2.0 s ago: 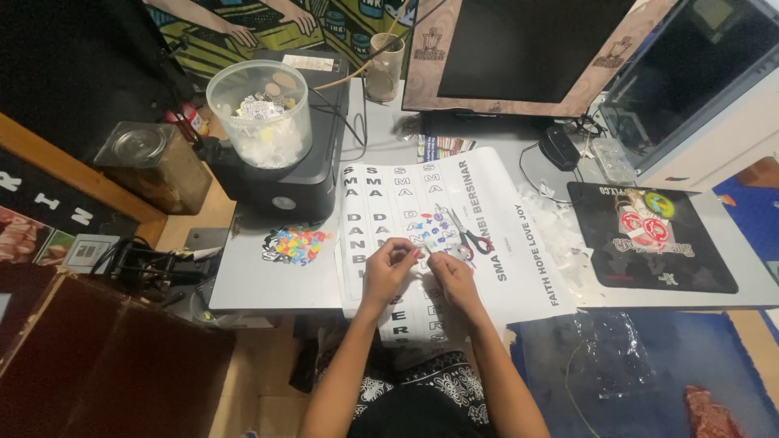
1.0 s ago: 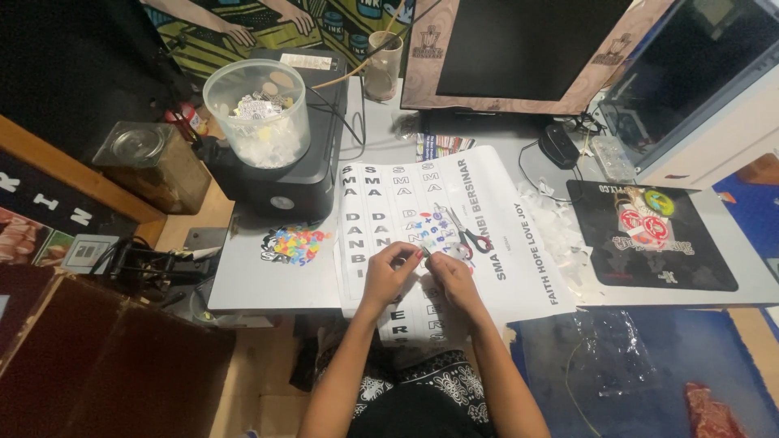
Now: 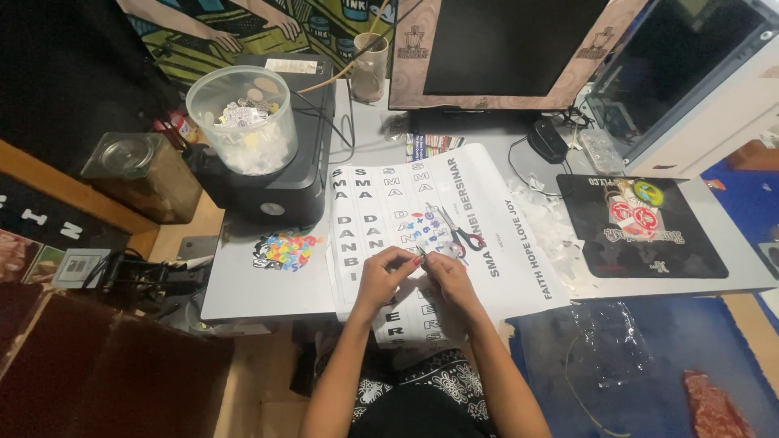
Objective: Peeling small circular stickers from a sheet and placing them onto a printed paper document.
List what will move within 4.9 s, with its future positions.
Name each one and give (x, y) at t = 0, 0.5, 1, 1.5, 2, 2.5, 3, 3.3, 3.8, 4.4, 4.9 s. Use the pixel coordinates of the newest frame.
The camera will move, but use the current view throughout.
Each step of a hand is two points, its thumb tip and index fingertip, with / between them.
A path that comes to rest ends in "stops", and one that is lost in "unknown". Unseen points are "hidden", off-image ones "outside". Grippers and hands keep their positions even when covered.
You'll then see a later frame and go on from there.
left hand: (423, 260)/(420, 258) (422, 260)/(419, 259) (418, 256)/(416, 256) (409, 247)/(410, 248) (412, 250)/(412, 250) stops

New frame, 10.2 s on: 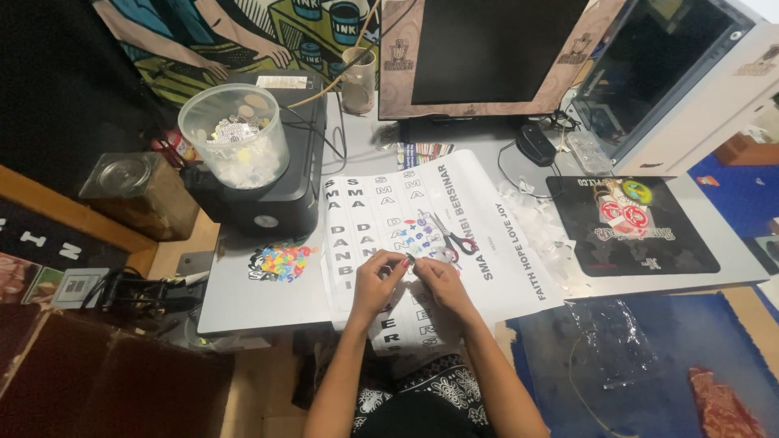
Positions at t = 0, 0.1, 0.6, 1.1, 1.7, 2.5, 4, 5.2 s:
slim dark craft tool: (414, 260) (413, 260) (413, 260) (413, 260) (427, 247) (429, 252) (443, 243) (448, 245)
left hand: (409, 260)/(409, 261) (410, 260)/(409, 261) (412, 263)/(411, 264) (407, 259)/(407, 259) (397, 253)/(396, 255) (298, 264)/(296, 266) (416, 265)/(413, 258) (411, 261)/(404, 265)
right hand: (415, 261)/(420, 282) (414, 261)/(420, 281) (415, 261)/(421, 282) (413, 261)/(420, 282) (436, 247)/(424, 268) (434, 251)/(426, 273) (451, 241)/(436, 261) (456, 242)/(441, 259)

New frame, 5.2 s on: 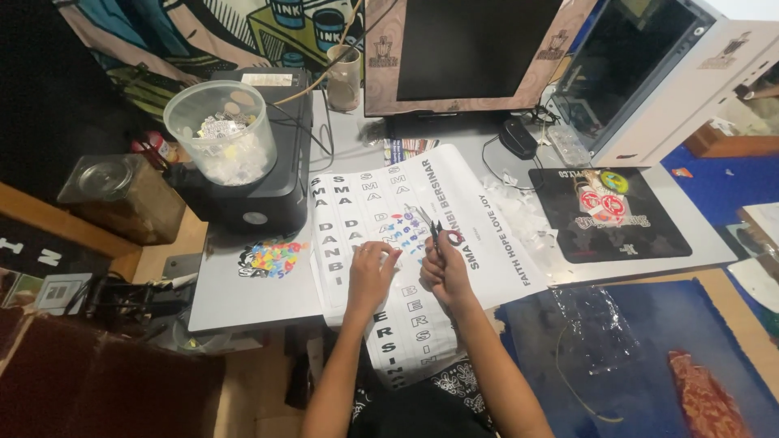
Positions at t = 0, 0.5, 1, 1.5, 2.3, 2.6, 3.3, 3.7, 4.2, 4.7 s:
slim dark craft tool: (435, 234) (409, 252) (412, 252) (420, 248) (406, 245) (390, 250) (397, 253) stops
small green and white sticker: hidden (396, 255) (396, 249) (394, 245) (389, 241) (382, 247) (391, 252) stops
left hand: (399, 251)/(392, 255) (397, 250)/(396, 261) (391, 255)/(397, 244) (387, 251)/(392, 242) (386, 249)/(386, 239) (381, 246)/(379, 243) (389, 251)/(387, 249) stops
right hand: (442, 231)/(428, 248) (384, 265)/(389, 258) (396, 253)/(398, 253) (406, 247)/(404, 250) (408, 246)/(397, 253) (396, 254)/(387, 260) (400, 253)/(400, 276) stops

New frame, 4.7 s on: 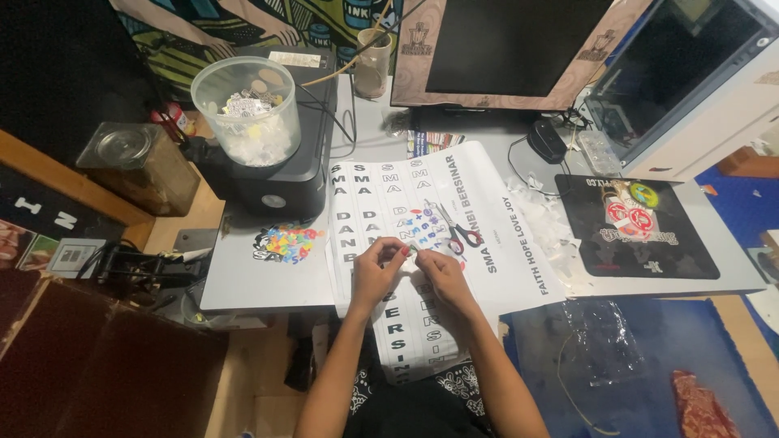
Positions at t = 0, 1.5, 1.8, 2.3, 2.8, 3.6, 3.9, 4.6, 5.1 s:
left hand: (409, 247)/(405, 246) (404, 245)/(404, 243) (405, 246)/(404, 243) (420, 237)/(417, 240) (415, 242)/(416, 248) (416, 242)/(417, 248) (420, 245)/(419, 252) (422, 249)/(421, 258) (419, 246)/(418, 248)

